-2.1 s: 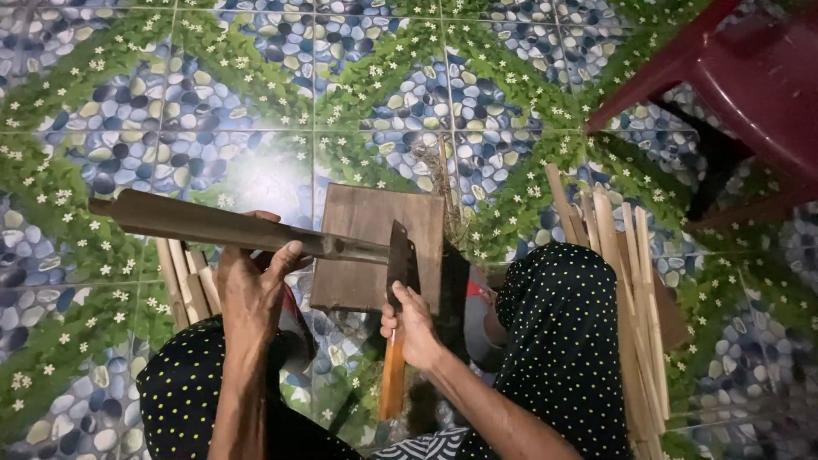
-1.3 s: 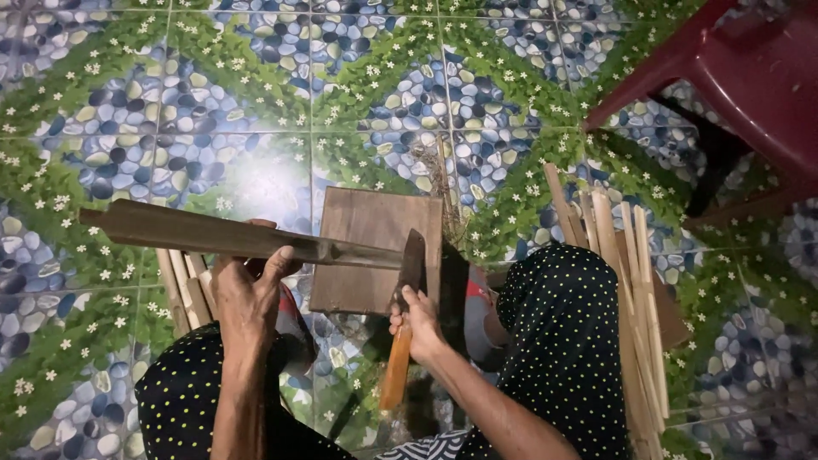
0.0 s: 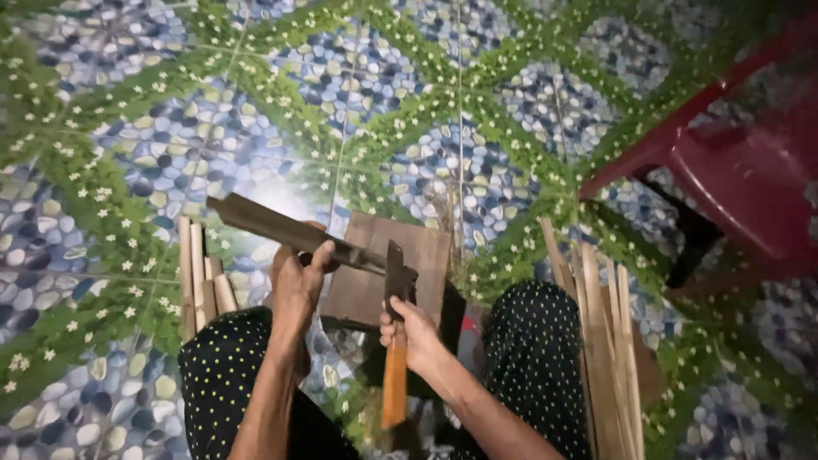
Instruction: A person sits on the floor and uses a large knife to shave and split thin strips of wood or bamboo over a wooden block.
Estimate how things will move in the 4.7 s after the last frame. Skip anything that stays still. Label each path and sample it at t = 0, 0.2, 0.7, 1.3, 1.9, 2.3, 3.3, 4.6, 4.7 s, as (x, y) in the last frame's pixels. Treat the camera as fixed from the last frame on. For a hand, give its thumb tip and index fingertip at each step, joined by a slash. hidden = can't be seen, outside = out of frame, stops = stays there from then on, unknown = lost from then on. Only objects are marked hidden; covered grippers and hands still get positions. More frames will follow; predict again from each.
large knife with orange handle: (396, 322) (413, 303) (408, 316) (402, 315) (391, 319) (392, 322) (384, 317) (405, 321) (414, 324)
left hand: (336, 234)/(322, 233) (343, 237)/(326, 237) (332, 258)/(320, 242) (340, 252)/(327, 237) (343, 243)/(328, 231) (331, 255)/(316, 238) (334, 250)/(317, 234) (331, 248)/(313, 234) (328, 253)/(311, 239)
right hand: (390, 298)/(386, 307) (405, 279)/(402, 280) (405, 294)/(411, 279) (396, 292)/(403, 270) (384, 296)/(391, 269) (386, 296)/(395, 274) (377, 294)/(383, 267) (399, 296)/(407, 276) (412, 300)/(420, 284)

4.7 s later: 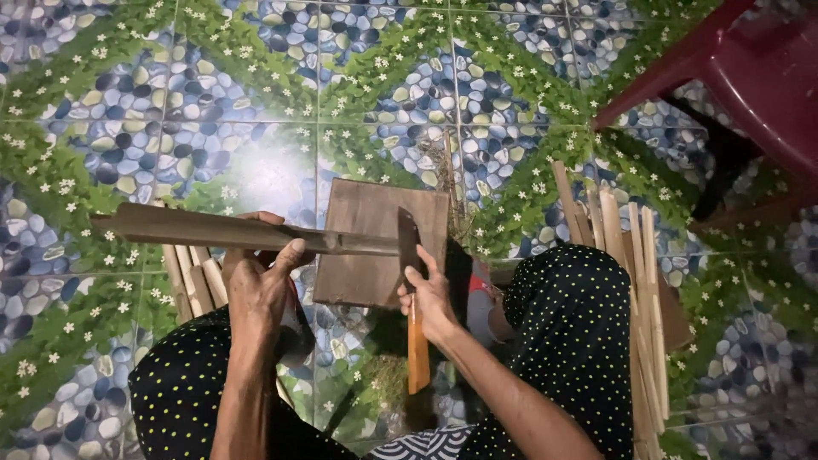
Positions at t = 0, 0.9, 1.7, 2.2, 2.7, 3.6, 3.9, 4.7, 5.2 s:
large knife with orange handle: (413, 295) (418, 293) (400, 292) (395, 294) (374, 297) (384, 298) (386, 293) (385, 298) (393, 291)
left hand: (297, 238)/(275, 222) (297, 236)/(275, 222) (311, 231)/(277, 226) (312, 231)/(279, 224) (304, 229)/(273, 222) (301, 230)/(267, 222) (309, 215)/(276, 222) (311, 229)/(281, 222) (308, 227)/(279, 222)
right hand: (408, 270)/(417, 250) (415, 269)/(425, 250) (395, 269)/(404, 243) (392, 268)/(402, 241) (364, 274)/(374, 242) (375, 276)/(385, 245) (381, 269)/(390, 239) (380, 273)/(389, 242) (388, 265)/(397, 239)

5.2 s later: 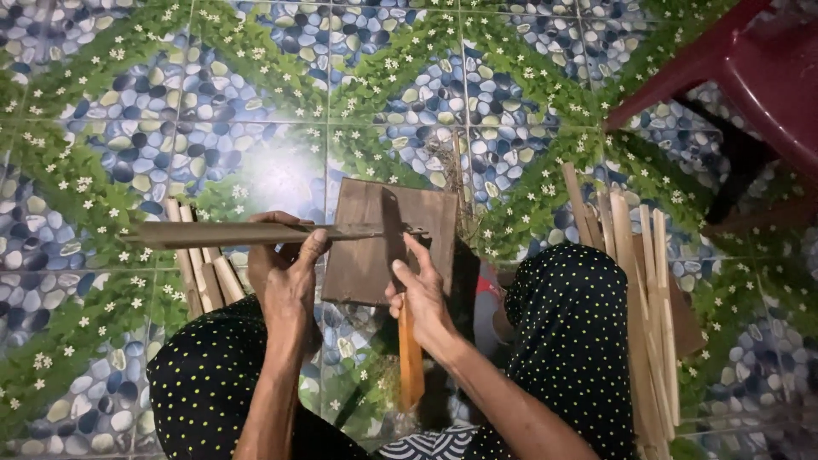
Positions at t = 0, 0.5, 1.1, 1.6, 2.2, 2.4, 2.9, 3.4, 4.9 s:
large knife with orange handle: (401, 290) (385, 294) (382, 293) (383, 294) (393, 294) (401, 292) (395, 291) (367, 305) (369, 304)
left hand: (319, 225)/(290, 219) (315, 226)/(286, 219) (310, 227)/(281, 222) (311, 224)/(283, 221) (314, 218)/(291, 217) (323, 219)/(301, 218) (244, 225)/(221, 221) (236, 222)/(221, 220) (251, 222)/(228, 211)
right hand: (396, 264)/(405, 238) (378, 270)/(386, 240) (375, 270)/(382, 241) (373, 271)/(381, 238) (386, 270)/(390, 262) (395, 263)/(396, 269) (386, 261)/(387, 273) (352, 275)/(352, 289) (356, 276)/(358, 286)

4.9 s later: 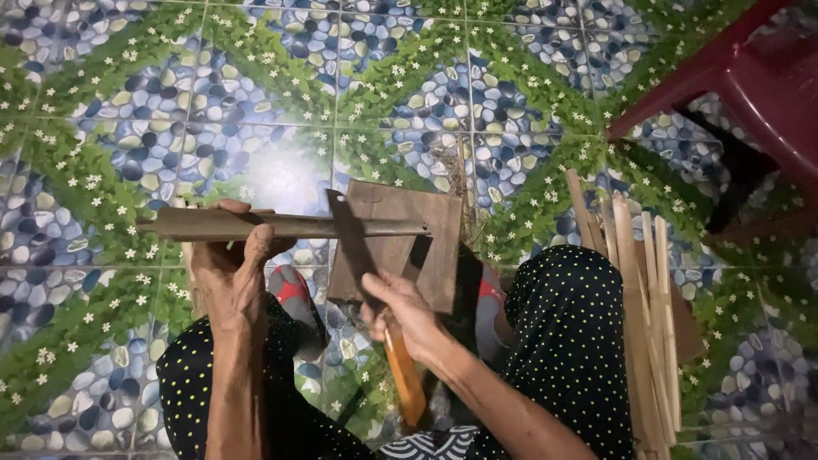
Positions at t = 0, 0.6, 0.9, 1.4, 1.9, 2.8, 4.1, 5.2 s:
large knife with orange handle: (376, 302) (429, 285) (394, 297) (399, 292) (428, 255) (442, 238) (453, 243) (430, 286)
wide split bamboo piece: (286, 226) (289, 231) (291, 231) (298, 231) (339, 247) (423, 303) (426, 233) (303, 238)
left hand: (266, 216)/(244, 206) (287, 214)/(274, 214) (275, 238)/(264, 238) (298, 215)/(289, 212) (370, 248)/(364, 235) (427, 292)/(435, 277) (376, 242)/(372, 233) (321, 227)/(320, 221)
right hand: (364, 275)/(364, 284) (423, 259)/(420, 267) (383, 268)/(383, 278) (393, 265)/(394, 262) (401, 268)/(431, 228) (445, 274)/(439, 230) (448, 236)/(434, 222) (430, 271)/(427, 269)

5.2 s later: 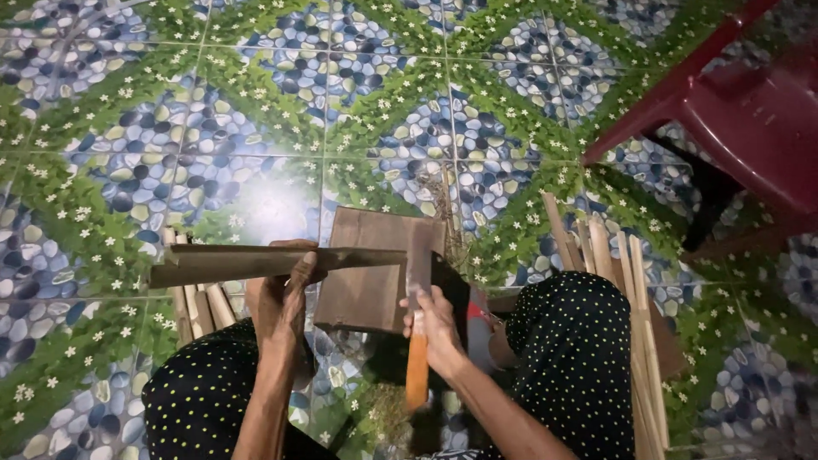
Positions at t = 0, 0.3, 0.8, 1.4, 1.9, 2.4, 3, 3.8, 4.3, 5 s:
large knife with orange handle: (418, 307) (420, 305) (393, 306) (398, 304) (383, 306) (401, 304) (413, 306) (409, 306) (399, 308) (405, 311)
wide split bamboo piece: (291, 261) (285, 266) (284, 276) (288, 279) (290, 279) (282, 270) (277, 272) (276, 256) (272, 255) (264, 252)
left hand: (309, 250)/(309, 244) (313, 252)/(306, 244) (321, 273)/(311, 269) (326, 273)/(317, 268) (330, 273)/(323, 269) (328, 266)/(319, 256) (321, 275)/(305, 257) (298, 261)/(279, 239) (299, 257)/(277, 240) (293, 251)/(270, 244)
right hand: (418, 292)/(415, 290) (417, 286)/(411, 293) (386, 280)/(389, 293) (389, 280)/(394, 293) (376, 283)/(377, 297) (392, 284)/(393, 293) (410, 292)/(408, 296) (404, 289)/(405, 296) (393, 288)/(394, 297) (402, 292)/(400, 300)

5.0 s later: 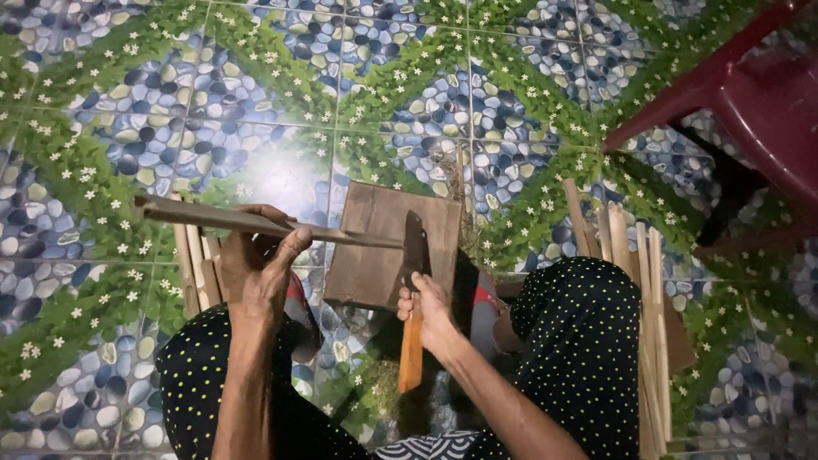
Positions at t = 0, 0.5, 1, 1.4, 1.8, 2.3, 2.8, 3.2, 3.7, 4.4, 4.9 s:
large knife with orange handle: (414, 294) (385, 297) (401, 295) (402, 296) (382, 289) (409, 291) (409, 284) (417, 290) (405, 287) (405, 282) (414, 251)
wide split bamboo piece: (279, 227) (270, 227) (268, 225) (267, 226) (281, 218) (285, 229) (273, 229) (286, 232) (290, 231) (288, 235) (327, 253)
left hand: (309, 228)/(285, 219) (298, 223)/(268, 217) (301, 222)/(272, 217) (299, 219)/(273, 216) (310, 222)/(290, 227) (305, 224)/(299, 207) (296, 219)/(280, 225) (321, 217)/(303, 212) (317, 233)/(312, 214) (332, 234)/(328, 219) (371, 265)/(369, 257)
right hand: (412, 274)/(409, 282) (381, 274)/(377, 284) (396, 274)/(392, 283) (396, 274)/(394, 282) (377, 268)/(375, 279) (401, 277)/(400, 279) (404, 273)/(404, 272) (411, 273)/(410, 277) (396, 269)/(392, 275) (400, 268)/(401, 264) (402, 260)/(421, 238)

